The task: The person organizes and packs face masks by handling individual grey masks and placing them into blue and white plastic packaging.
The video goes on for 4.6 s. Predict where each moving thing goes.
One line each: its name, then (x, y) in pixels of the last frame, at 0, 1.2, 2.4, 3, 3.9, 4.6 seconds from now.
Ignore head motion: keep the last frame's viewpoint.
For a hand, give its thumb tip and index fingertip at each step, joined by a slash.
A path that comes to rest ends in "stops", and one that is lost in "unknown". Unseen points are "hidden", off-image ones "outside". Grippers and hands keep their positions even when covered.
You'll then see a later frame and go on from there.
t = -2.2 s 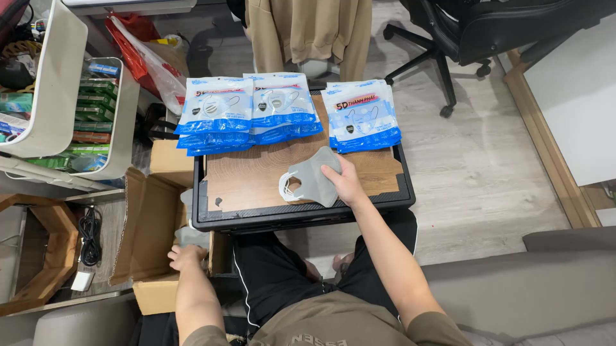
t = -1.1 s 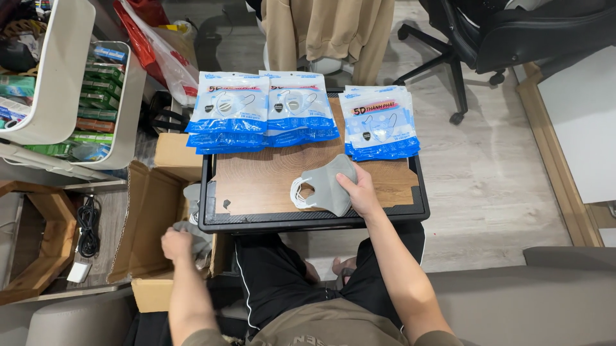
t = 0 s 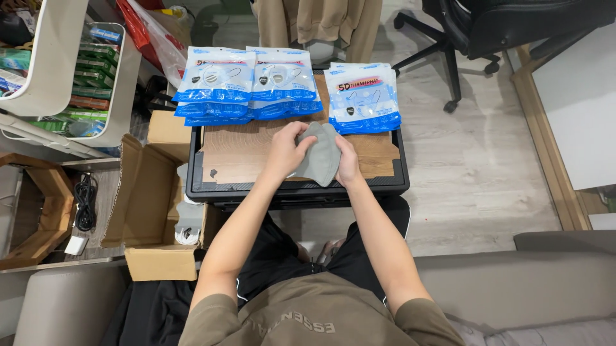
small stack of grey masks: (322, 156) (317, 165) (307, 157) (315, 162) (325, 168) (302, 176)
blue and white mask pouch: (363, 96) (363, 98) (252, 165) (238, 159) (250, 162) (264, 156)
left hand: (317, 137)/(312, 132) (349, 104)/(347, 94) (258, 167)/(254, 154) (262, 175)/(268, 157) (274, 170)/(285, 166) (294, 175)/(291, 182)
right hand: (333, 133)/(323, 128) (324, 138)/(318, 129) (321, 140)/(318, 134) (322, 162)/(323, 146) (332, 163)/(332, 155) (302, 173)/(307, 158)

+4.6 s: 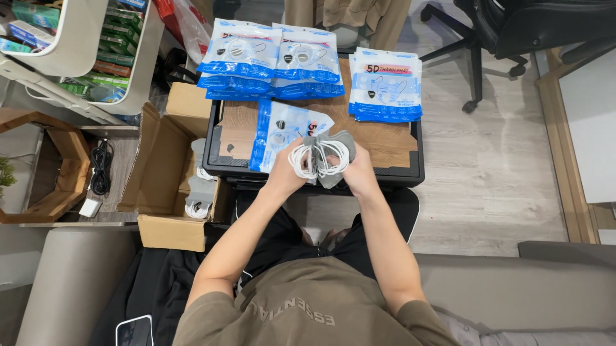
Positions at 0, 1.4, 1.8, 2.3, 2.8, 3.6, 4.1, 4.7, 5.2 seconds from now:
blue and white mask pouch: (287, 135) (330, 138) (340, 140) (351, 154) (330, 167) (324, 166) (324, 170) (321, 172) (321, 174)
left hand: (314, 157)/(311, 163) (338, 174)/(349, 163) (344, 181)/(354, 173) (350, 205)/(358, 173) (311, 157)/(306, 149) (302, 137)/(307, 137) (308, 140)/(312, 141) (309, 142)/(313, 142) (312, 144)/(316, 144)
right hand: (322, 156)/(329, 141) (331, 158)/(332, 147) (337, 158)/(334, 148) (348, 157)/(338, 149) (352, 170)/(382, 139) (352, 148)/(354, 149) (350, 151)/(353, 153) (342, 153)/(347, 153) (332, 155)/(336, 149)

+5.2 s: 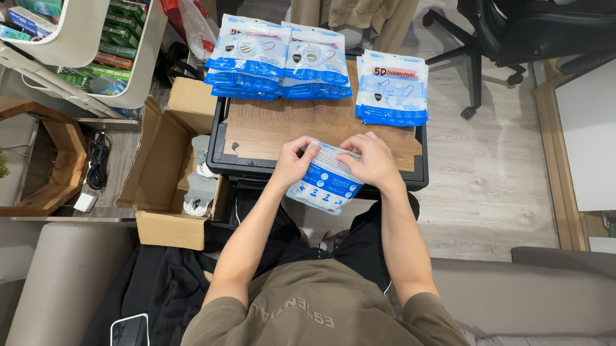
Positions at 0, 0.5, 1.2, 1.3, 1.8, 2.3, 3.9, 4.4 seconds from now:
left hand: (319, 146)/(323, 147) (321, 149)/(320, 151) (319, 147)/(314, 156) (317, 147)/(312, 156) (311, 139)/(310, 150) (309, 139)/(312, 155) (224, 188)/(201, 195) (209, 181)/(186, 186)
right hand: (338, 158)/(342, 152) (329, 156)/(332, 156) (337, 158)/(342, 161) (336, 158)/(343, 162) (349, 160)/(351, 160) (359, 146)/(361, 157) unknown

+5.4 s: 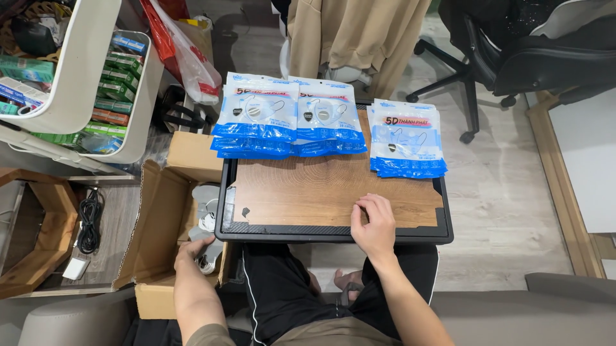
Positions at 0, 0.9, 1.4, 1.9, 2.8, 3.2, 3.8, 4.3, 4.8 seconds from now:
thick stack of grey masks: (205, 250) (177, 255) (320, 218) (354, 216) (363, 220) (382, 224) (366, 226) (308, 232) (275, 220)
left hand: (217, 239)/(196, 247) (192, 249)/(160, 254) (323, 219)/(293, 194) (340, 216)/(338, 178) (363, 180)/(355, 179) (381, 216)/(346, 154) (346, 211)/(337, 186) (298, 227)/(288, 193) (248, 191)/(233, 162)
right hand: (356, 204)/(356, 205) (358, 206)/(359, 209) (359, 226)/(369, 188) (347, 221)/(358, 178) (341, 214)/(353, 190) (351, 209)/(358, 195) (353, 209)/(356, 196) (314, 206)/(312, 200) (284, 207)/(303, 191)

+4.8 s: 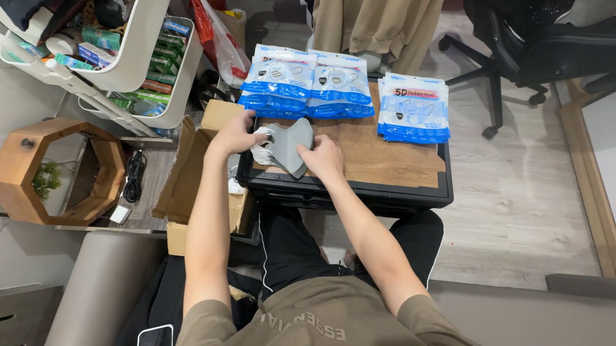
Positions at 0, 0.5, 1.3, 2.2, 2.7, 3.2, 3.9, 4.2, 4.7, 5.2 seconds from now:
thick stack of grey masks: (286, 146) (286, 139) (301, 139) stops
grey face mask: hidden hidden hidden (283, 141) (355, 159) (359, 163) (356, 161) (356, 163) (356, 163) (362, 163)
grey face mask: hidden hidden hidden hidden hidden hidden hidden hidden (286, 142) (326, 149)
left hand: (267, 138)/(256, 115) (318, 145)/(298, 118) (291, 137)/(279, 127) (279, 122)/(277, 120) (358, 145)/(357, 142) (360, 144)/(352, 142) (293, 124)/(285, 123) (293, 126)/(283, 122) (292, 124)/(284, 120) (324, 130)/(325, 127)
right hand: (296, 148)/(314, 141) (354, 147)/(352, 143) (367, 157)/(366, 148) (371, 154)/(368, 147) (388, 149)/(368, 147) (357, 155)/(356, 150) (359, 153)/(359, 149) (359, 154)/(360, 150) (362, 150)/(361, 148) (371, 142)/(364, 141)

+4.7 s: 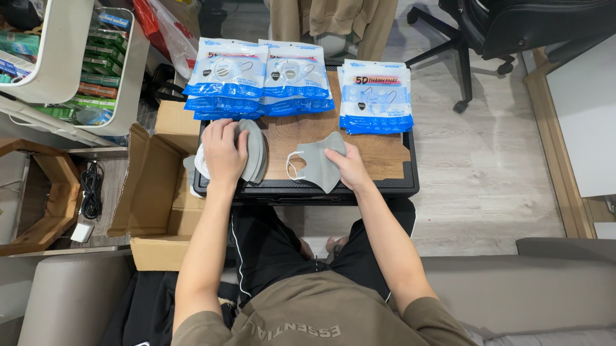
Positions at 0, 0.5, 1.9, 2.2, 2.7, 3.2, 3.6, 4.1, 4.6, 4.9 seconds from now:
grey face mask: (319, 162) (324, 163) (326, 162) (326, 163) (319, 162) (318, 162) (317, 161) (316, 161) (333, 159) (331, 161)
grey face mask: (242, 148) (281, 156) (322, 161) (322, 161) hidden hidden hidden hidden hidden hidden
grey face mask: hidden hidden hidden hidden hidden hidden (243, 148) (247, 150) (314, 163) (322, 161)
left hand: (246, 128)/(237, 124) (276, 136)/(277, 132) (325, 143)/(319, 142) (325, 143)/(319, 142) (277, 127)/(276, 126) (250, 130)/(237, 129) (243, 128)/(236, 126) (242, 141)/(249, 139) (309, 147)/(311, 139) (319, 146)/(318, 140)
right hand: (323, 149)/(323, 146) (330, 141)/(324, 139) (323, 150)/(322, 139) (321, 150)/(319, 140) (323, 149)/(323, 150) (323, 148)/(323, 145) (322, 148)/(322, 144) (323, 148)/(323, 144) (330, 141)/(324, 138) (338, 136)/(325, 136)

